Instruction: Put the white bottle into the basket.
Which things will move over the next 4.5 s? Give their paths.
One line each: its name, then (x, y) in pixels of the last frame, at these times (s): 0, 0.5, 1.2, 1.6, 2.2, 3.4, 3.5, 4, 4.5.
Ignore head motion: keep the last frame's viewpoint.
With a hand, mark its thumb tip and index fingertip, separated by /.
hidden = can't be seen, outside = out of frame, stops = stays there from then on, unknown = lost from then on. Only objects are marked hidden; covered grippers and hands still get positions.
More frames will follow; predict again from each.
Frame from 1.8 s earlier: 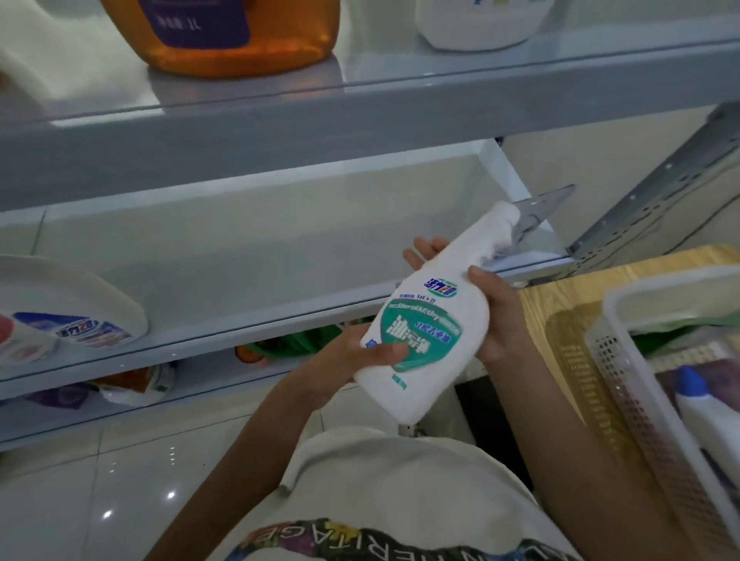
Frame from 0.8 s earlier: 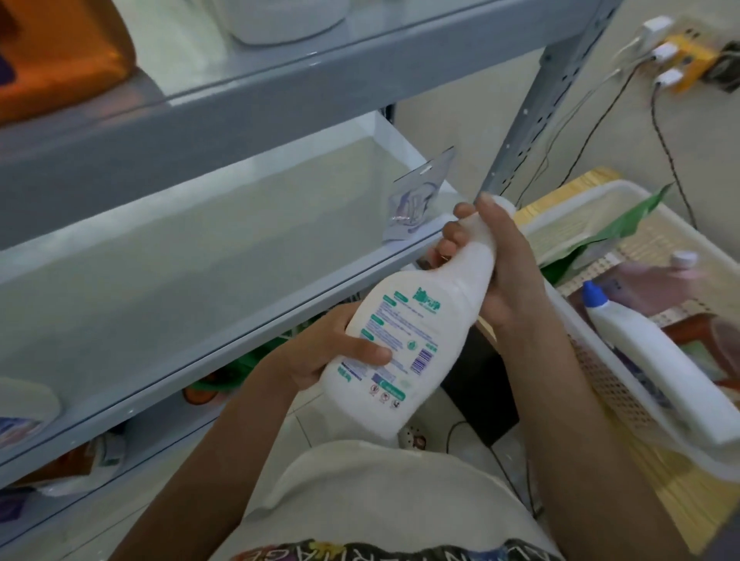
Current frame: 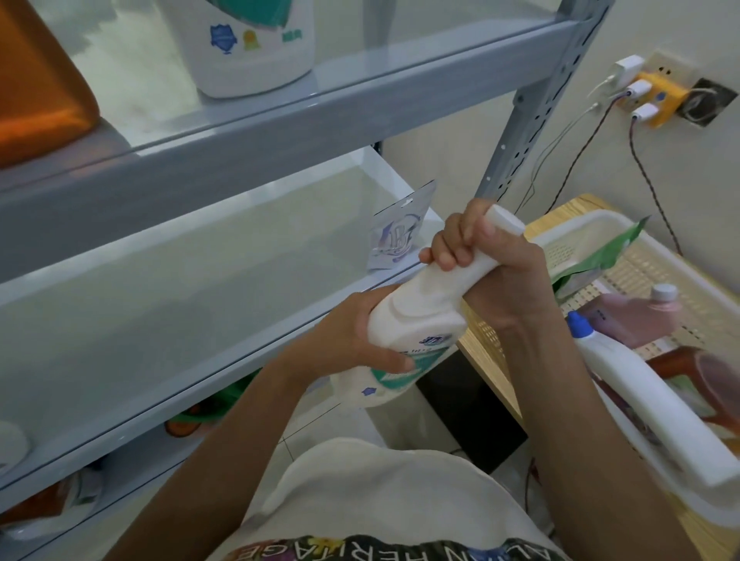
white bottle with teal label: (414, 322) (424, 340) (433, 301) (422, 317) (413, 324) (400, 328) (400, 327) (396, 329) (396, 334)
white bottle cap: (505, 222) (500, 246) hidden hidden (474, 257) (444, 231) (448, 231) (440, 229) (482, 202)
left hand: (414, 365)/(427, 303) (429, 301)/(432, 332) (431, 327)/(391, 287) (365, 312)/(396, 328) (431, 356)/(400, 295) (421, 367)/(398, 304) (421, 365)/(398, 304) (415, 369)/(392, 311) (410, 371)/(389, 310)
right hand: (465, 222)/(466, 240) (485, 199)/(492, 219) (496, 257)/(503, 264) (510, 198)/(520, 216) (409, 260)/(426, 275) (435, 247)/(413, 187) (417, 257)/(425, 196) (429, 243)/(423, 187) (495, 207)/(454, 182)

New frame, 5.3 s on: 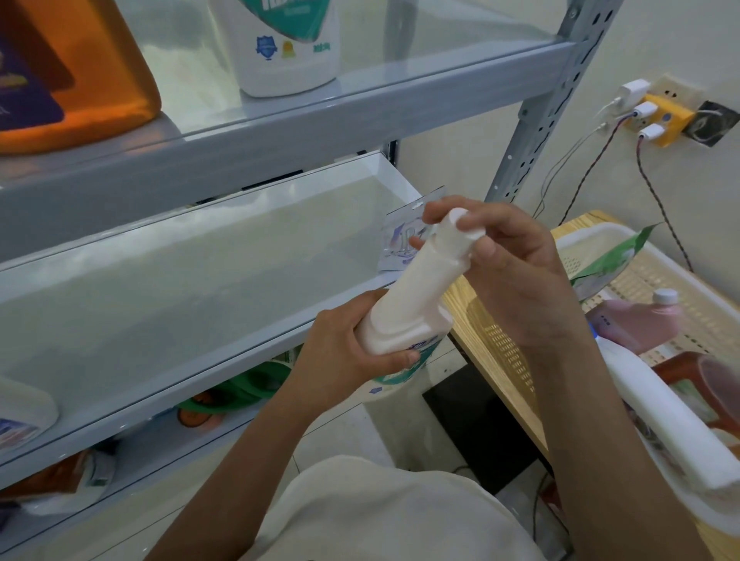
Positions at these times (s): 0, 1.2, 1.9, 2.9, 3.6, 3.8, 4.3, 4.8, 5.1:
white bottle with teal label: (407, 315) (602, 341) (703, 371) outside outside outside (738, 353) stops
white bottle cap: (460, 229) outside outside outside outside outside outside outside outside
left hand: (418, 355)/(402, 300) (602, 385)/(611, 319) (692, 408)/(724, 352) outside (564, 382)/(564, 362) (568, 373)/(570, 363) (568, 384)/(559, 365) (563, 386)/(557, 363) (520, 389)/(565, 352)
right hand: (467, 228)/(444, 212) outside outside outside outside outside (731, 350)/outside outside outside

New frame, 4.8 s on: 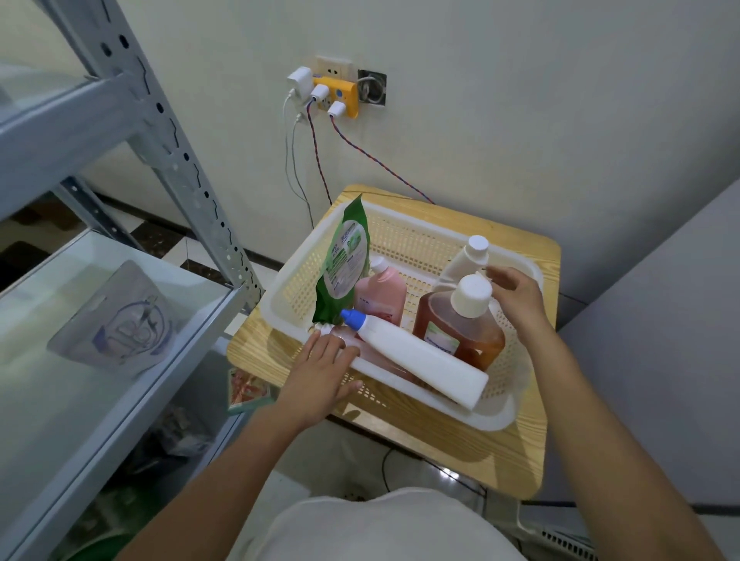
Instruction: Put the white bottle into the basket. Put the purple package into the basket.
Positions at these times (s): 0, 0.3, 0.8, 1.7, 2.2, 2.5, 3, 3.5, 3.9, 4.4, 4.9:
pale purple pouch: (120, 322) (120, 322) (120, 322) (127, 333) (106, 358) (89, 380) (80, 389) (88, 417) (41, 446) (56, 410) (86, 437)
left hand: (359, 381)/(351, 360) (331, 406)/(347, 350) (169, 484)/(136, 436) (112, 516)/(26, 502) (88, 401)/(70, 385) (64, 417)/(49, 404) (76, 412)/(59, 422) (50, 433)/(54, 427) outside outside/(2, 465) outside
right hand: (482, 281)/(486, 266) (497, 351)/(498, 334) (346, 378)/(351, 350) (96, 306)/(111, 314) (78, 367)/(92, 369) (71, 398)/(67, 408) (58, 410)/(67, 409) (33, 420)/(51, 419) (30, 450)/(45, 440) (36, 419)/(44, 426) (79, 422)/(68, 429)

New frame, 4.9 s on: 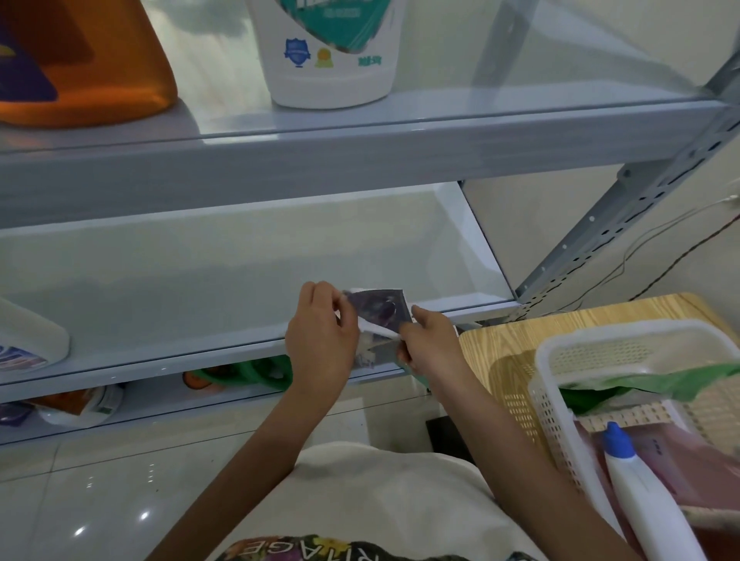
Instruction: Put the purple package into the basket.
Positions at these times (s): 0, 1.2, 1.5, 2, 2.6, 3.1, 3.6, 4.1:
pale purple pouch: (377, 326) (427, 347) (452, 366) (521, 465) outside outside outside outside
white plastic basket: (653, 430) (653, 430) (653, 430) (653, 430) (653, 430) (653, 430) (653, 430) outside
left hand: (336, 299)/(337, 309) (401, 325)/(382, 330) (432, 357)/(418, 350) (525, 441)/(504, 434) outside outside (649, 362)/(631, 331) (576, 346)/(554, 343)
right hand: (396, 323)/(388, 320) (461, 309)/(473, 326) (471, 359)/(480, 342) (553, 464)/(566, 457) outside outside outside outside

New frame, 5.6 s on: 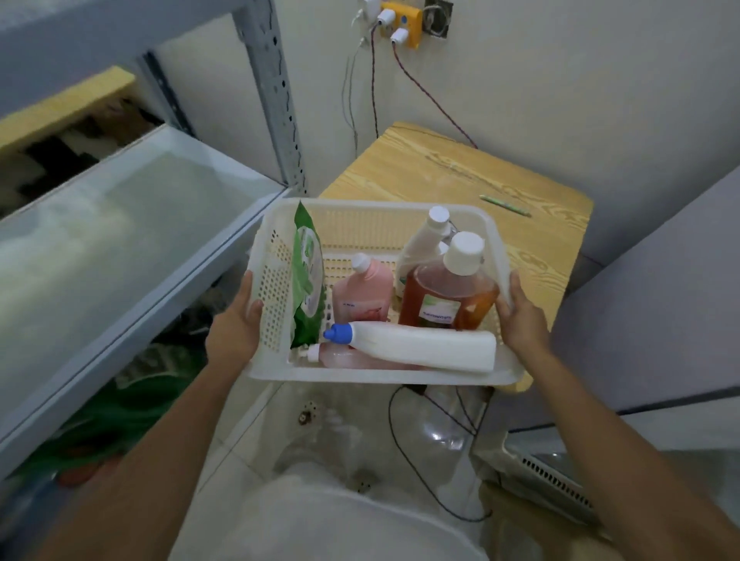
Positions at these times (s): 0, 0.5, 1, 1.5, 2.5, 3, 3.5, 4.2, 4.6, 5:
white bottle with teal label: (421, 249) (265, 360) outside hidden outside outside outside outside outside outside
white bottle cap: (438, 216) (251, 348) outside hidden outside outside outside outside outside outside
pale purple pouch: (460, 231) (309, 326) outside outside outside outside outside outside outside outside
white plastic basket: (382, 295) (250, 429) outside outside outside outside outside outside outside outside
left hand: (261, 298)/(245, 273) (92, 540)/(53, 516) outside unknown
right hand: (497, 296)/(515, 271) (374, 356)/(382, 319) outside/(138, 548) outside outside outside outside (112, 544)/(113, 521) outside/(129, 535) outside/(134, 543)

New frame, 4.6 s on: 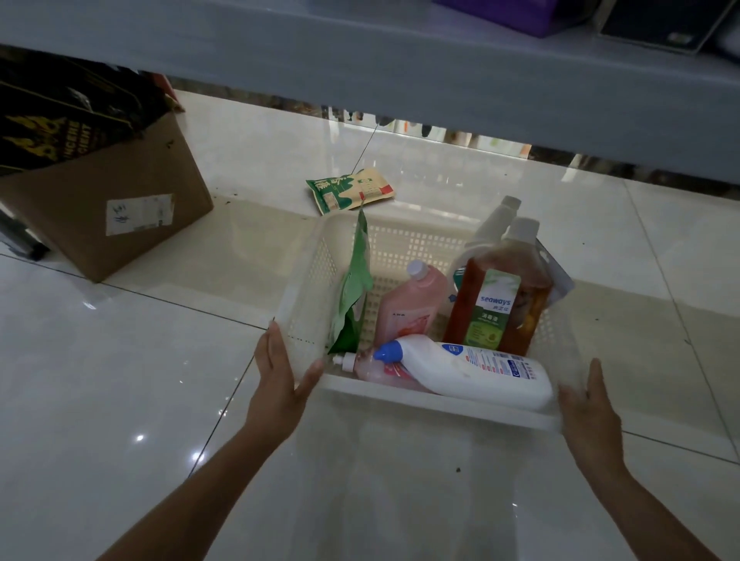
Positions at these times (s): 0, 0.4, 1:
white bottle with teal label: (480, 241) (487, 240) (511, 213)
white bottle cap: (510, 205) (519, 201) (547, 177)
pale purple pouch: (556, 275) (563, 271) (582, 243)
white plastic basket: (430, 318) (432, 308) (451, 279)
left hand: (335, 358)/(274, 320) (341, 371)/(284, 307) (362, 315)/(314, 262)
right hand: (557, 378)/(589, 355) (538, 393)/(578, 371) (538, 348)/(587, 335)

